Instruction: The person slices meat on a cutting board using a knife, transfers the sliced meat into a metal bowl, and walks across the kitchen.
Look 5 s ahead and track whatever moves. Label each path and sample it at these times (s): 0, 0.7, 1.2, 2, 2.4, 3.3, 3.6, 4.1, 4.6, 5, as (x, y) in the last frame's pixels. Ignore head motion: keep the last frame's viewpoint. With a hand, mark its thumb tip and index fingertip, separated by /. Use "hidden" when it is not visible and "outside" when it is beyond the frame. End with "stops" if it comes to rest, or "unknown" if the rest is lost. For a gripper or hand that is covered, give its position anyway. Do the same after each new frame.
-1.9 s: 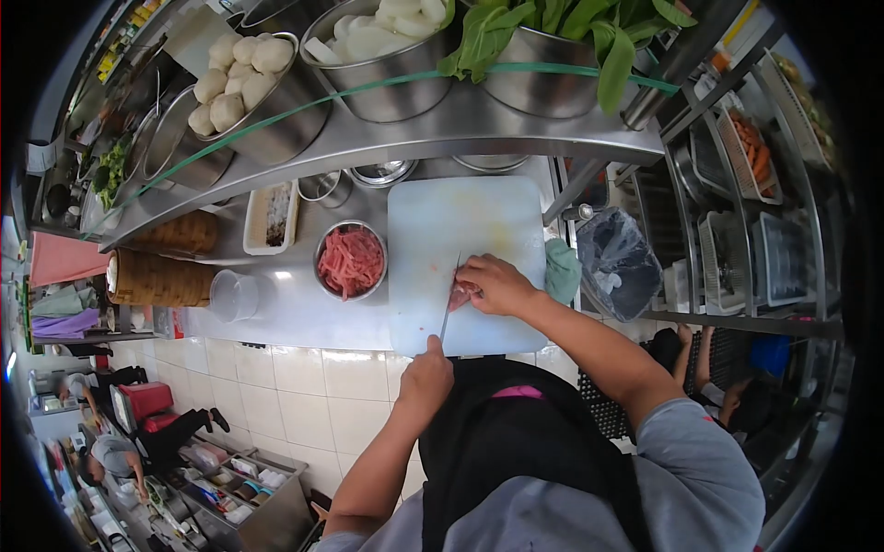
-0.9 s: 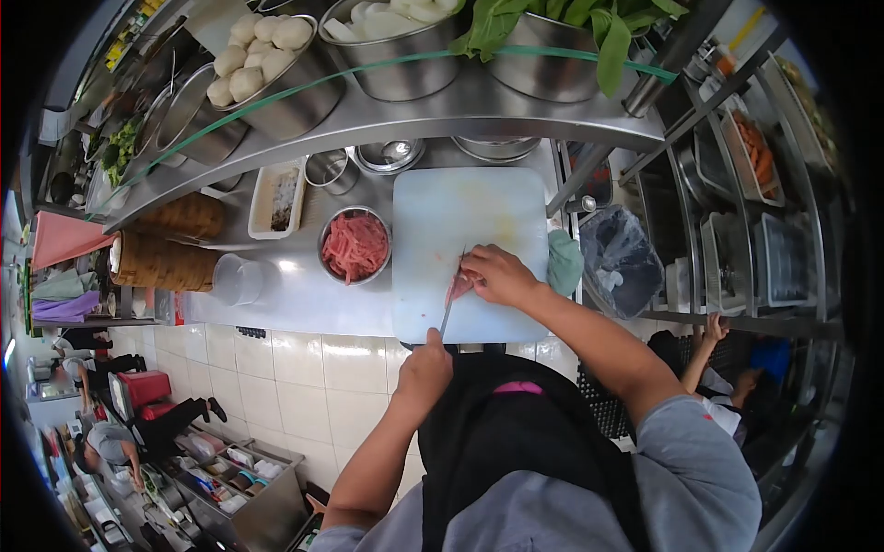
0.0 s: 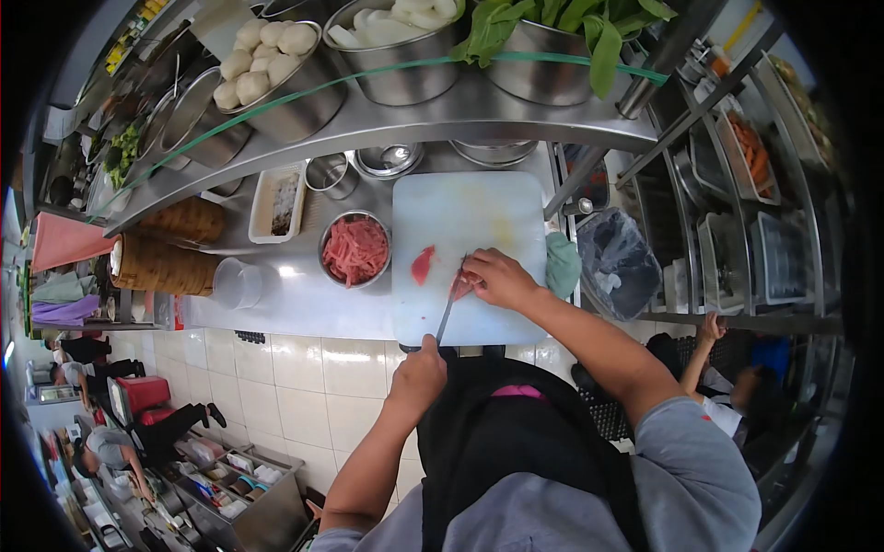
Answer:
yellow-handled kitchen knife: (446, 313) (437, 303) (457, 284) (455, 300) (447, 314) (452, 313) (442, 297) (449, 318) (456, 305) (465, 286)
chunk of raw red meat: (464, 286) (466, 286) (466, 282) (469, 283) (472, 283) (475, 282) (473, 278) (473, 276) (476, 274) (477, 269)
left hand: (435, 351)/(427, 347) (427, 344)/(418, 340) (451, 319)/(443, 316) (448, 335)/(441, 326) (435, 348)/(428, 342) (439, 346)/(432, 340) (433, 334)/(423, 327) (441, 354)/(432, 349) (442, 345)/(433, 337) (454, 322)/(447, 314)

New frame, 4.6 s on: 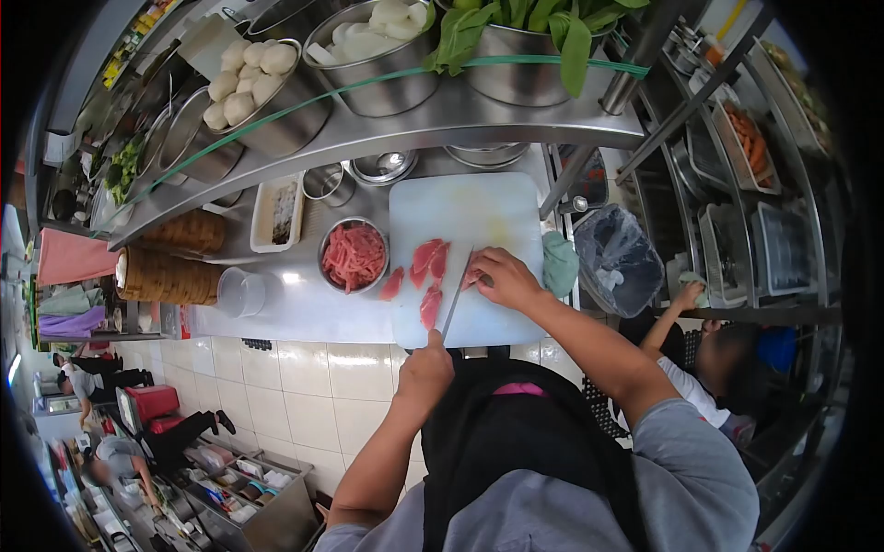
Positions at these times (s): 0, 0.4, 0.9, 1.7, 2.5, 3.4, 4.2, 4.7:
yellow-handled kitchen knife: (453, 308) (463, 288) (454, 316) (410, 299) (391, 329) (367, 339) (359, 344) (358, 341)
chunk of raw red meat: (472, 276) (474, 271) (474, 275) (485, 277) (461, 281) hidden hidden (511, 270)
sliced raw red meat: (430, 261) (430, 261) (430, 261) (430, 261) (430, 261) (419, 265) (436, 289) (436, 289)
left hand: (441, 347)/(432, 340) (453, 324)/(446, 317) (444, 348)/(436, 341) (413, 322)/(420, 329) (395, 354)/(401, 365) (374, 364)/(383, 372) (365, 367)/(376, 375) (366, 366)/(377, 373)
right hand: (481, 278)/(477, 268) (480, 277)/(477, 267) (481, 277)/(481, 270) (481, 282)/(475, 273) (458, 298)/(459, 279) (430, 257)/(414, 245) (403, 278)/(398, 271) (416, 264)/(410, 261)

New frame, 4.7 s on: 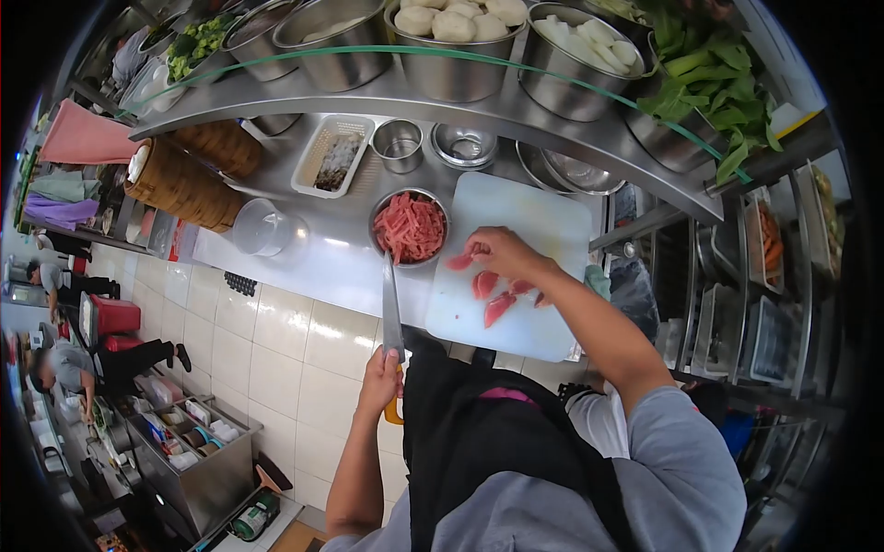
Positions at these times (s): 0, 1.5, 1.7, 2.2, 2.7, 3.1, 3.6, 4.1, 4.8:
yellow-handled kitchen knife: (391, 316) (451, 314) (454, 313) (462, 302) (465, 310) (467, 306) (473, 295) stops
left hand: (394, 345)/(400, 354) (438, 348)/(427, 349) (440, 349)/(429, 344) (440, 340)/(434, 335) (446, 344)/(440, 341) (449, 339)/(444, 335) (452, 328)/(447, 324) stops
right hand: (476, 256)/(470, 252) (496, 282)/(492, 275) (495, 290)/(489, 283) (493, 289)/(487, 281) (492, 287)/(489, 275) (491, 287)/(489, 274) (496, 284)/(497, 274) stops

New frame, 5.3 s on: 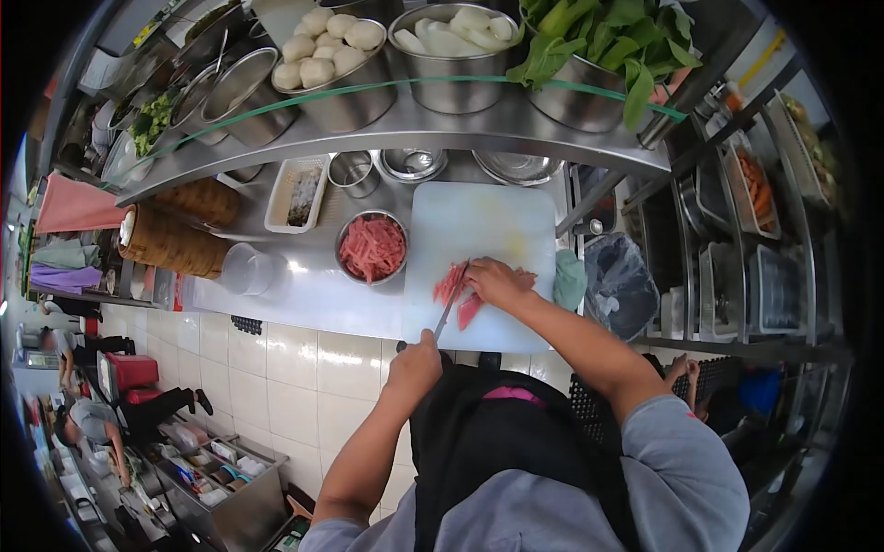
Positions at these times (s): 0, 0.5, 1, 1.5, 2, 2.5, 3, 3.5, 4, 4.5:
yellow-handled kitchen knife: (446, 309) (449, 318) (436, 312) (443, 314) (443, 320) (450, 312) (450, 308) (442, 320) (443, 322) (448, 329)
left hand: (431, 343)/(424, 341) (429, 348)/(422, 348) (420, 344)/(415, 341) (430, 347)/(421, 346) (428, 355)/(420, 354) (438, 349)/(431, 348) (434, 345)/(428, 340) (433, 353)/(424, 350) (435, 354)/(425, 351) (439, 365)/(430, 363)
right hand: (469, 281)/(470, 277) (485, 308)/(474, 299) (470, 289)/(458, 287) (471, 295)/(456, 292) (472, 293)/(463, 290) (468, 294)/(466, 289) (466, 290)/(469, 289) (496, 259)/(495, 252) (487, 291)/(472, 284) (485, 295)/(471, 292)

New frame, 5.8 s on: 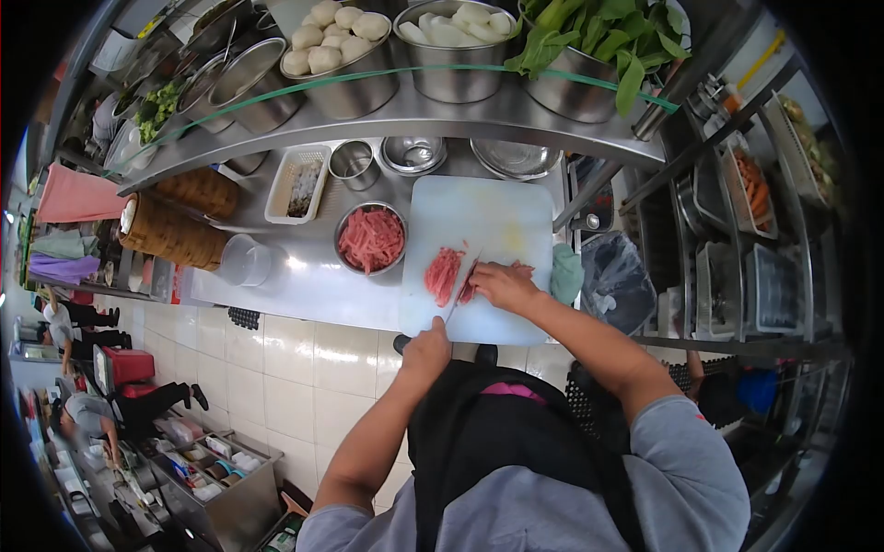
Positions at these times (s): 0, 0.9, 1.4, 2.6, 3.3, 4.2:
yellow-handled kitchen knife: (457, 295) (455, 306) (453, 302) (463, 297) (465, 308) (470, 315)
left hand: (439, 332)/(433, 328) (436, 336)/(430, 332) (436, 334)/(427, 331) (446, 334)/(440, 330) (452, 338)/(444, 336) (451, 345)/(440, 341)
right hand: (478, 290)/(472, 283) (477, 287)/(476, 280) (479, 283)/(479, 276) (482, 283)/(482, 277) (488, 274)/(485, 270) (538, 277)/(528, 262)

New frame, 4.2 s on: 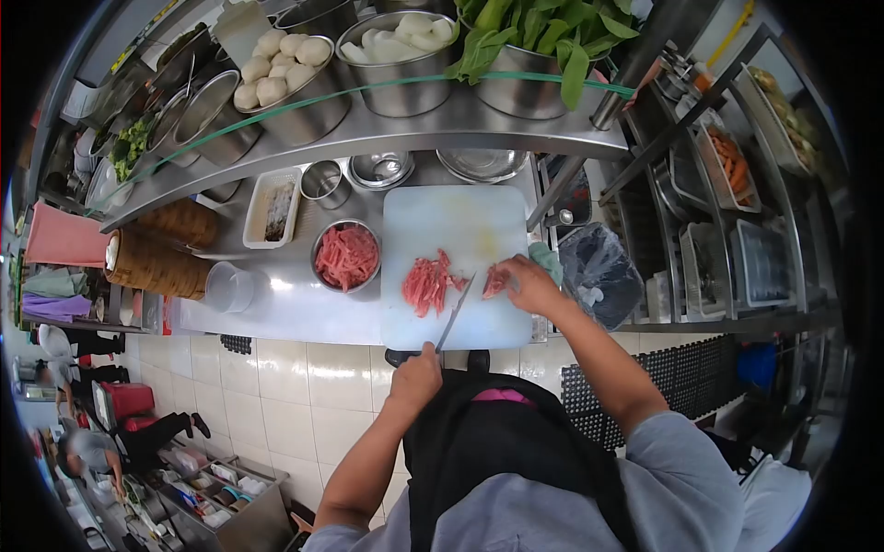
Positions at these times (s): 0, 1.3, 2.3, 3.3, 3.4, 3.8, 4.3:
yellow-handled kitchen knife: (450, 323) (350, 341) (273, 325) (295, 329) (329, 331) (361, 299) (383, 319)
chunk of raw red meat: (496, 282) (477, 281) stops
sliced raw red meat: (430, 283) (420, 281) (358, 242) (350, 254) stops
left hand: (434, 354)/(423, 352) (351, 390)/(329, 379) (266, 371)/(253, 360) (285, 363)/(277, 352) (311, 367)/(308, 351) (358, 333)/(352, 315) (364, 347)/(369, 342)
right hand: (514, 279)/(503, 264) (395, 292)/(410, 257) (354, 238)/(355, 232) (438, 249)/(440, 233) (427, 266)/(430, 250) (430, 317)/(424, 288) (412, 302)/(425, 270)

